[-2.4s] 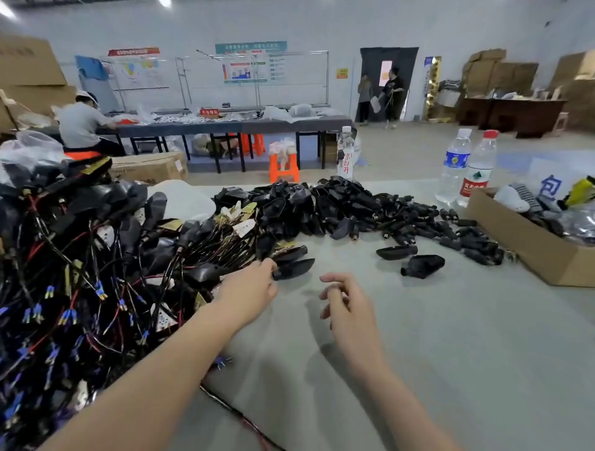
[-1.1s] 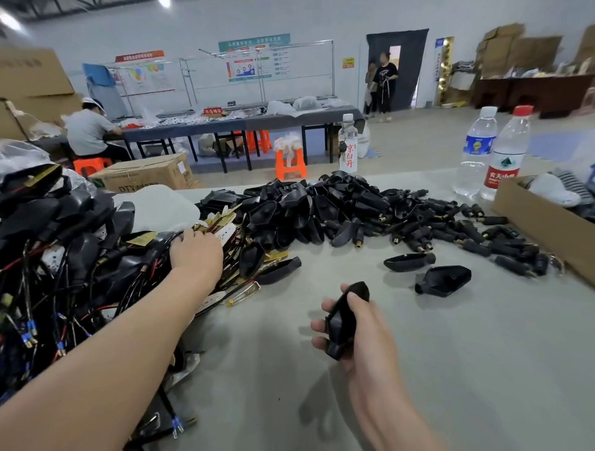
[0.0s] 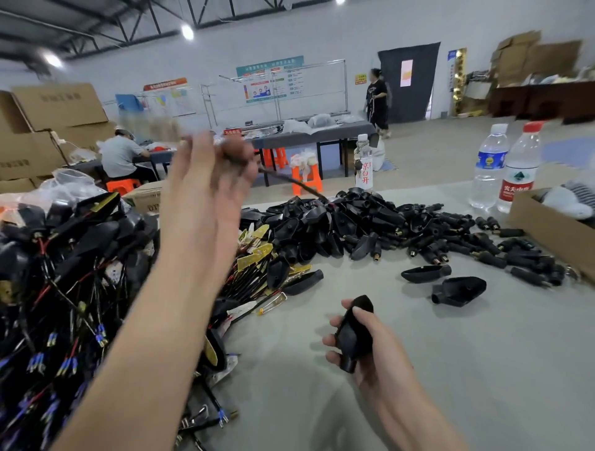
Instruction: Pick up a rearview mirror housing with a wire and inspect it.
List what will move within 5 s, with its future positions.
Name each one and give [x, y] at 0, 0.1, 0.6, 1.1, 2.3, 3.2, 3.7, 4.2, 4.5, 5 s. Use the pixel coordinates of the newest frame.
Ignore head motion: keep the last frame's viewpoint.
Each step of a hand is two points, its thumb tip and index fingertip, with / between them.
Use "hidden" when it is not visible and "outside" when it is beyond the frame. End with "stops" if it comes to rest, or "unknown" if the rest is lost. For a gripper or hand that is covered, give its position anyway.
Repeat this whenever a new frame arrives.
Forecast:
black plastic mirror housing: [353, 333] [354, 333] [356, 345] [365, 343] [377, 318] [326, 355] [334, 347] [389, 313] [406, 308] [442, 308]
black wire with white LED board: [251, 165] [272, 238] [287, 310] [293, 312] [257, 303] [275, 315] [341, 365] [391, 369] [397, 361] [399, 353]
left hand: [208, 137]/[223, 141] [224, 223]/[246, 222] [228, 307]/[240, 305] [283, 308]/[296, 309] [234, 301]/[248, 297] [292, 313]/[304, 320] [335, 333]/[325, 303] [387, 373]/[371, 329] [403, 399]/[406, 368] [364, 359]/[375, 347]
right hand: [350, 310]/[336, 303] [346, 312]/[332, 303] [352, 309]/[335, 303] [358, 308]/[346, 302] [382, 299]/[358, 293] [333, 330]/[310, 326] [327, 325]/[310, 323] [372, 301]/[368, 301] [385, 295]/[385, 290] [458, 285]/[435, 280]

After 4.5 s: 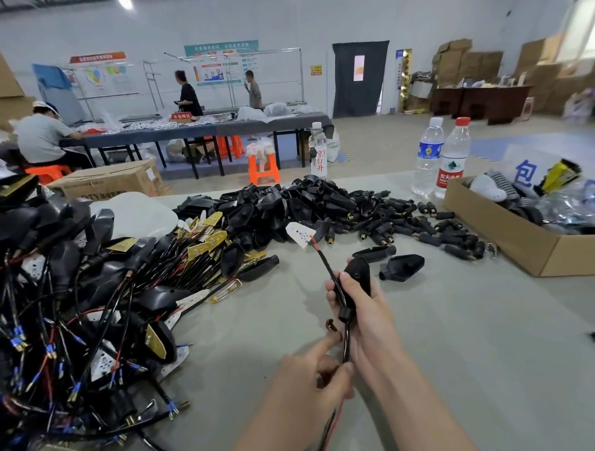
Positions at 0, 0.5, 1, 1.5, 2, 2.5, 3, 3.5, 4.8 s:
black plastic mirror housing: [355, 285] [387, 283] [399, 279] [418, 280] [432, 280] [429, 282] [446, 290] [441, 291] [471, 316]
black wire with white LED board: [347, 335] [349, 327] [354, 326] [359, 324] [361, 321] [359, 321] [350, 312] [347, 310] [375, 326]
left hand: [352, 368]/[355, 340] [316, 335]/[327, 323] [325, 343]/[340, 349] [314, 340]/[328, 341] [311, 346]/[320, 340] [313, 354]/[321, 344] [275, 328]/[280, 333] [270, 330]/[274, 326] [287, 329]/[288, 332]
right hand: [336, 274]/[336, 269] [401, 261]/[381, 257] [418, 263]/[402, 246] [436, 263]/[428, 251] [456, 253]/[444, 248] [432, 265]/[444, 246] [444, 276]/[456, 268] [454, 276]/[453, 268] [291, 319]/[288, 317]

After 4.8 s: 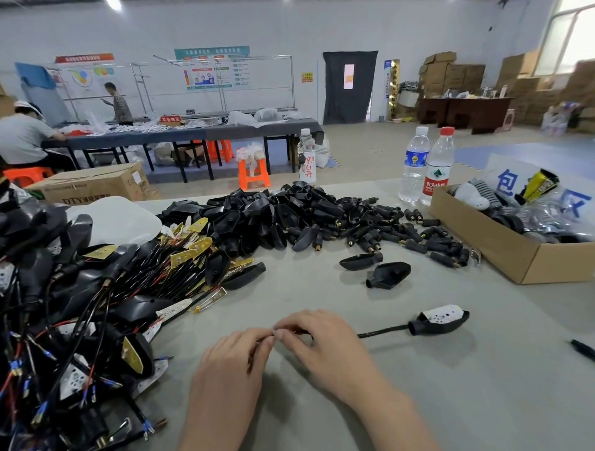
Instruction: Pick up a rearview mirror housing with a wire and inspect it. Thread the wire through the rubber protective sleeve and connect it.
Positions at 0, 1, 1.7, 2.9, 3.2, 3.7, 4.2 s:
black wire with white LED board: [361, 336] [404, 332] [399, 330] [322, 349] stops
black rubber sleeve: hidden hidden [251, 301] [231, 318] [232, 319] [237, 321] [236, 321]
left hand: [272, 340]/[273, 343] [322, 249]/[323, 240] [244, 291]/[255, 295] [218, 304]/[233, 306] [222, 308]/[235, 302] [233, 314]/[240, 300] [232, 314]/[241, 302]
right hand: [275, 329]/[273, 328] [355, 275]/[350, 279] [337, 284]/[333, 277] [289, 342]/[286, 336] [290, 341]/[286, 337] [291, 336]/[283, 334] [289, 337]/[282, 333]

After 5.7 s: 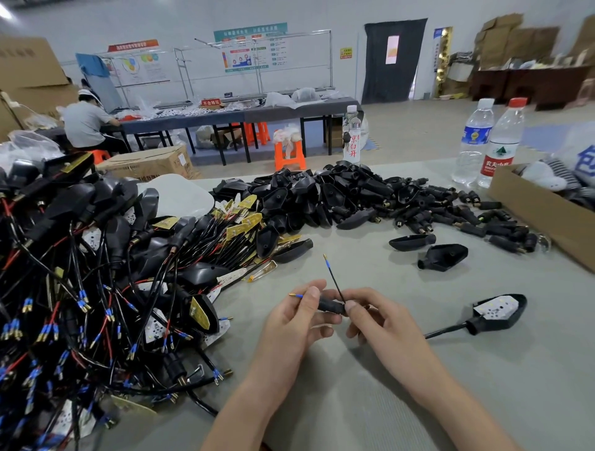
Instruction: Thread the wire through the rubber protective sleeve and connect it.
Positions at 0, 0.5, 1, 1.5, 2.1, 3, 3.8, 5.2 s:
black wire with white LED board: [372, 321] [361, 318] [369, 325] [359, 330] [365, 325] [369, 339] [357, 348] [347, 348]
black rubber sleeve: [328, 305] [322, 306] [310, 302] [300, 303] [305, 303] [319, 310] [296, 301] [297, 301]
left hand: [318, 290]/[327, 283] [301, 286]/[322, 295] [289, 284]/[311, 291] [275, 283]/[299, 288] [282, 281]/[304, 288] [297, 283]/[320, 297] [272, 285]/[295, 286] [271, 280]/[295, 285]
right hand: [345, 304]/[332, 298] [357, 292]/[349, 282] [382, 271]/[360, 284] [330, 314]/[317, 311] [339, 310]/[329, 307] [362, 299]/[350, 272] [350, 309]/[335, 300] [344, 319]/[326, 321]

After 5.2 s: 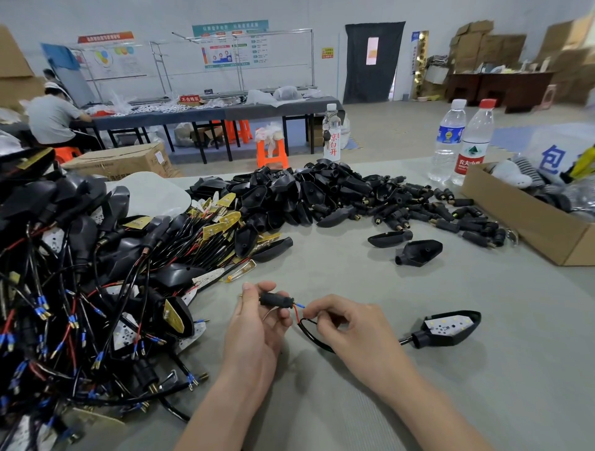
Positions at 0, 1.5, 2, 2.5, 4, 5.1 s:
black wire with white LED board: [325, 346] [329, 331] [320, 321] [323, 326] [321, 332] [317, 337]
black rubber sleeve: [275, 300] [286, 292] [283, 292] [287, 295] [290, 299] [283, 300]
left hand: [248, 279]/[273, 284] [261, 277]/[284, 278] [260, 278]/[282, 279] [264, 279]/[286, 279] [278, 284]/[289, 283] [277, 284]/[283, 286]
right hand: [322, 317]/[304, 319] [323, 291]/[318, 295] [311, 297]/[314, 283] [317, 296]/[317, 297] [309, 304]/[309, 301] [306, 314]/[307, 317]

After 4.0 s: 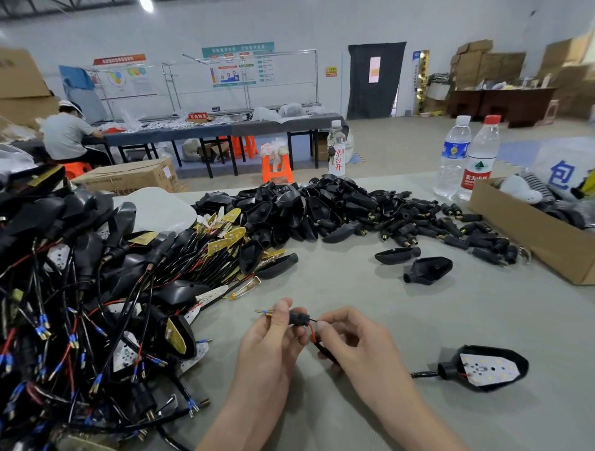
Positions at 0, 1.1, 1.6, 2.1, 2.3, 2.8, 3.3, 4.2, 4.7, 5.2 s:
black wire with white LED board: [328, 354] [325, 360] [326, 360] [326, 360] [324, 361] [408, 370] [325, 352] [411, 366] [414, 369] [416, 371]
left hand: [283, 303]/[295, 301] [283, 303]/[289, 305] [290, 303]/[296, 302] [284, 301]/[303, 296] [273, 295]/[297, 289] [266, 297]/[288, 293] [260, 296]/[275, 294] [262, 298]/[277, 308] [269, 299]/[283, 308] [267, 299]/[281, 304]
right hand: [315, 324]/[315, 321] [312, 334]/[314, 338] [314, 333]/[315, 330] [312, 329]/[311, 326] [306, 330]/[305, 328] [302, 347]/[299, 326] [314, 321]/[314, 337] [305, 334]/[315, 330] [316, 329]/[318, 329] [321, 319]/[319, 322]

